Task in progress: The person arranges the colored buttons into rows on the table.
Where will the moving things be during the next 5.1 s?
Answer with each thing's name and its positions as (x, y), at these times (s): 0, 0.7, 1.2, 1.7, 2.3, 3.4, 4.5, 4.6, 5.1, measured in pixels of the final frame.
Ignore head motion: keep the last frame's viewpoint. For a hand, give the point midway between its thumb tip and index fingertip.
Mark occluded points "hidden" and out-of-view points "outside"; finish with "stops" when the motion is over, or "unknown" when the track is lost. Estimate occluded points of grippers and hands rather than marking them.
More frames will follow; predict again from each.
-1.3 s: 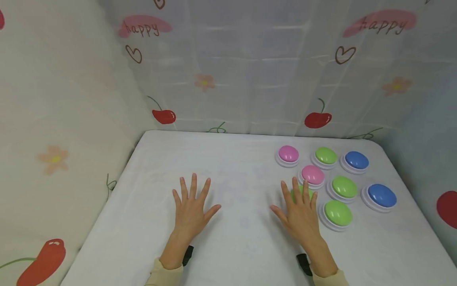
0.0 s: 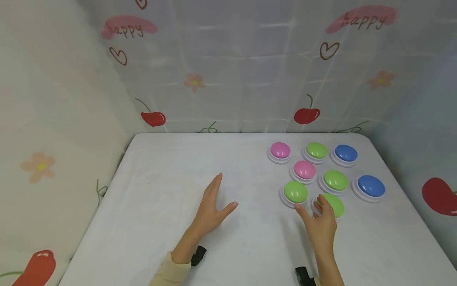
green button with white base: (295, 193) (294, 193) (294, 192) (293, 192) (289, 189) (267, 186) (211, 166) (208, 165) (197, 165)
right hand: (309, 199) (300, 198) (300, 197) (299, 196) (295, 193) (272, 187) (216, 166) (213, 165) (201, 165)

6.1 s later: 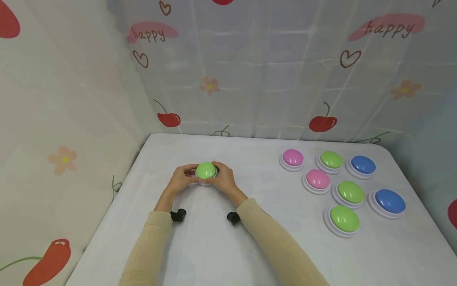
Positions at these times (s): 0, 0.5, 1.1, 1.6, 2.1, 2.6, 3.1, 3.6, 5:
green button with white base: (343, 220) (343, 220) (343, 220) (343, 220) (343, 220) (343, 220) (343, 220) (343, 218) (307, 211)
left hand: (202, 172) (203, 172) (201, 168) (240, 183) (262, 202) (267, 209) (267, 210) (266, 210) (272, 205)
right hand: (210, 171) (211, 171) (220, 169) (252, 174) (299, 194) (353, 205) (353, 214) (351, 218) (313, 211)

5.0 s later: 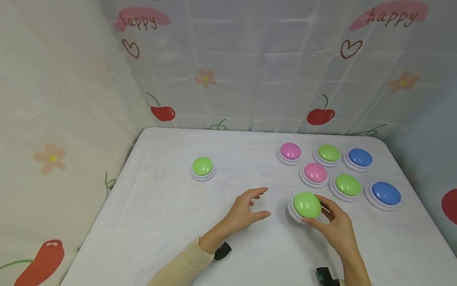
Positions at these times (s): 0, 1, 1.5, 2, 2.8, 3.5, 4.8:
green button with white base: (306, 207) (252, 177) (237, 168) (232, 169) stops
left hand: (271, 201) (248, 177) (234, 170) (228, 171) (228, 172) (232, 170) (268, 197)
right hand: (311, 206) (258, 177) (243, 168) (236, 169) (236, 169) (244, 169) (323, 175)

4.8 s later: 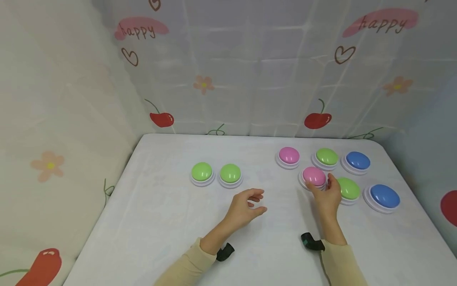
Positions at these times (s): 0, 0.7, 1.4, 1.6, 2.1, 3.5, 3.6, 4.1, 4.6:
light pink button with white base: (313, 178) (313, 178) (310, 178) (309, 177) (290, 180) (260, 177) stops
left hand: (267, 200) (267, 202) (265, 200) (265, 195) (271, 180) (256, 179) (256, 179) (255, 179) (264, 181)
right hand: (321, 178) (317, 180) (315, 179) (314, 177) (296, 180) (265, 177) (264, 176) (264, 177) (269, 173)

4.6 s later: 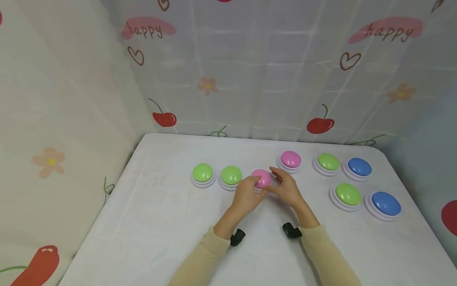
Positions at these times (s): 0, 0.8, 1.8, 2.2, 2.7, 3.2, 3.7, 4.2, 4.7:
magenta button with white base: (290, 160) (290, 160) (289, 161) (293, 167) (297, 175) (297, 181) (292, 183) stops
left hand: (266, 184) (287, 206) (286, 208) (282, 198) (285, 179) (292, 181) (289, 183) (288, 184) (290, 187)
right hand: (270, 176) (298, 159) (295, 161) (299, 165) (302, 175) (301, 180) stops

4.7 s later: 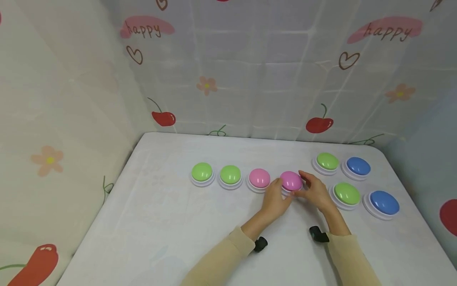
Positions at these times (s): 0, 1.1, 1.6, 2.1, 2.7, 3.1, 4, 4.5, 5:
green button with white base: (346, 195) (346, 195) (346, 194) (345, 194) (335, 193) (297, 203) (256, 206) (226, 205) (205, 205)
left hand: (289, 187) (294, 228) (296, 231) (294, 231) (288, 218) (279, 203) (253, 205) (223, 205) (202, 205)
right hand: (298, 182) (358, 198) (354, 196) (353, 196) (342, 193) (304, 203) (261, 206) (231, 205) (211, 205)

